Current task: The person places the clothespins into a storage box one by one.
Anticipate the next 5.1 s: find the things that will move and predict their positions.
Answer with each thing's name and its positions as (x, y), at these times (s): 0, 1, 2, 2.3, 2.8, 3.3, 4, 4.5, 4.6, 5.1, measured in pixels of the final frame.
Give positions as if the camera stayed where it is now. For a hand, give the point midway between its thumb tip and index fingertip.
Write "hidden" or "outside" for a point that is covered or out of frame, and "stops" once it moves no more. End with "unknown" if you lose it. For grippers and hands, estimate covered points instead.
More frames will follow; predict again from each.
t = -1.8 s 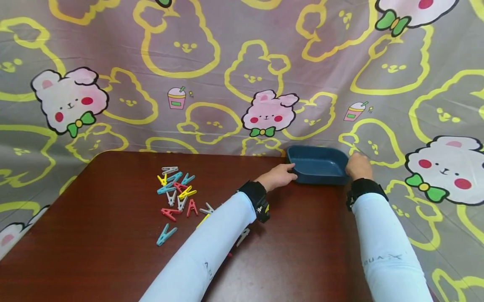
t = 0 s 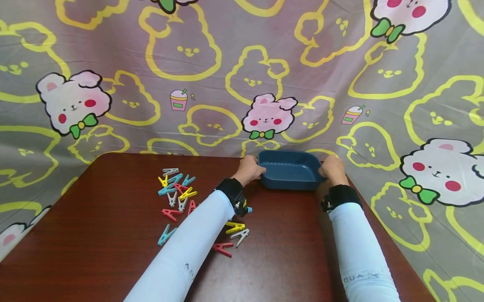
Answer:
dark blue storage box: (290, 169) (259, 172) (235, 175) stops
left hand: (261, 168) (228, 168) (201, 172) (202, 171) (202, 172) (203, 180) (199, 161) (201, 168) (201, 170) (202, 174)
right hand: (327, 171) (295, 172) (271, 176) (271, 172) (271, 170) (265, 165) (256, 179) (257, 174) stops

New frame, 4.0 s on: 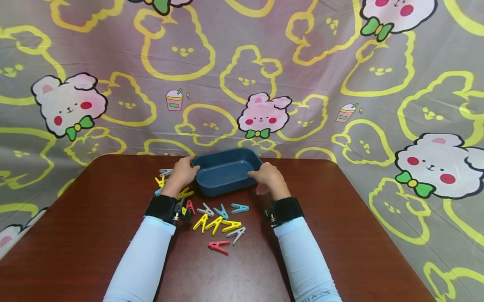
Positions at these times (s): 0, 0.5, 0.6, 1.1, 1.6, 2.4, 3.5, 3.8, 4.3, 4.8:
left hand: (195, 161) (197, 168) (198, 170) (199, 174) (202, 181) (203, 168) (202, 180) (202, 180) (202, 181) (166, 165)

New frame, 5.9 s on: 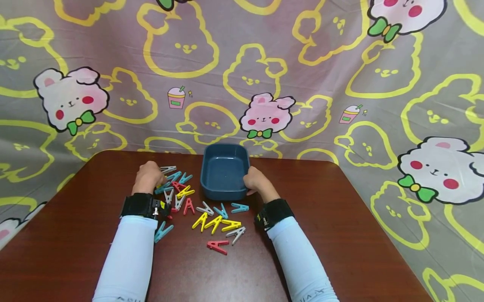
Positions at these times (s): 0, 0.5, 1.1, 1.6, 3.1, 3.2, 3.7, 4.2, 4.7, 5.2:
yellow clothespin: (163, 180) (164, 179) (167, 165) (181, 156) (227, 177) (227, 178) (225, 185) stops
left hand: (161, 180) (159, 179) (164, 165) (180, 156) (227, 177) (227, 178) (226, 176) (223, 174) (194, 157) (171, 166)

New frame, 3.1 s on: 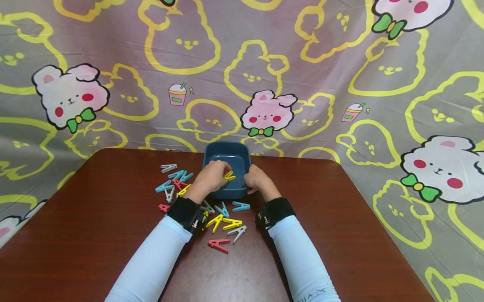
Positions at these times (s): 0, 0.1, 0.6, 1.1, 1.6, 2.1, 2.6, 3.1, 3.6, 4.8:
left hand: (229, 175) (229, 177) (227, 175) (225, 172) (196, 155) (172, 164) (168, 169) (166, 174) (168, 174) (171, 167)

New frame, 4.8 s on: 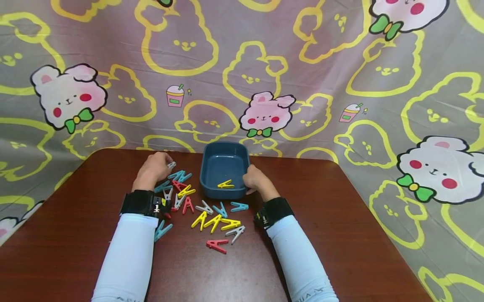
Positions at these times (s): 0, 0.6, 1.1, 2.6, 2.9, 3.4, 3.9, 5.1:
grey clothespin: (171, 165) (195, 156) (214, 161) (217, 180) stops
left hand: (170, 167) (194, 156) (213, 162) (221, 172) (223, 171) (215, 161) (186, 157) (181, 173)

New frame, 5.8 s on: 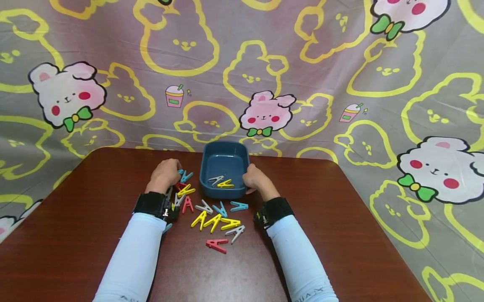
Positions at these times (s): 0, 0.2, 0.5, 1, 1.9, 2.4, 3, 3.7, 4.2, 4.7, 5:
light blue clothespin: (181, 172) (181, 172) (181, 169) (193, 157) (224, 165) (230, 171) (233, 180) stops
left hand: (178, 173) (178, 172) (179, 170) (192, 158) (222, 165) (229, 172) (230, 173) (227, 169) (204, 155) (189, 163) (190, 169)

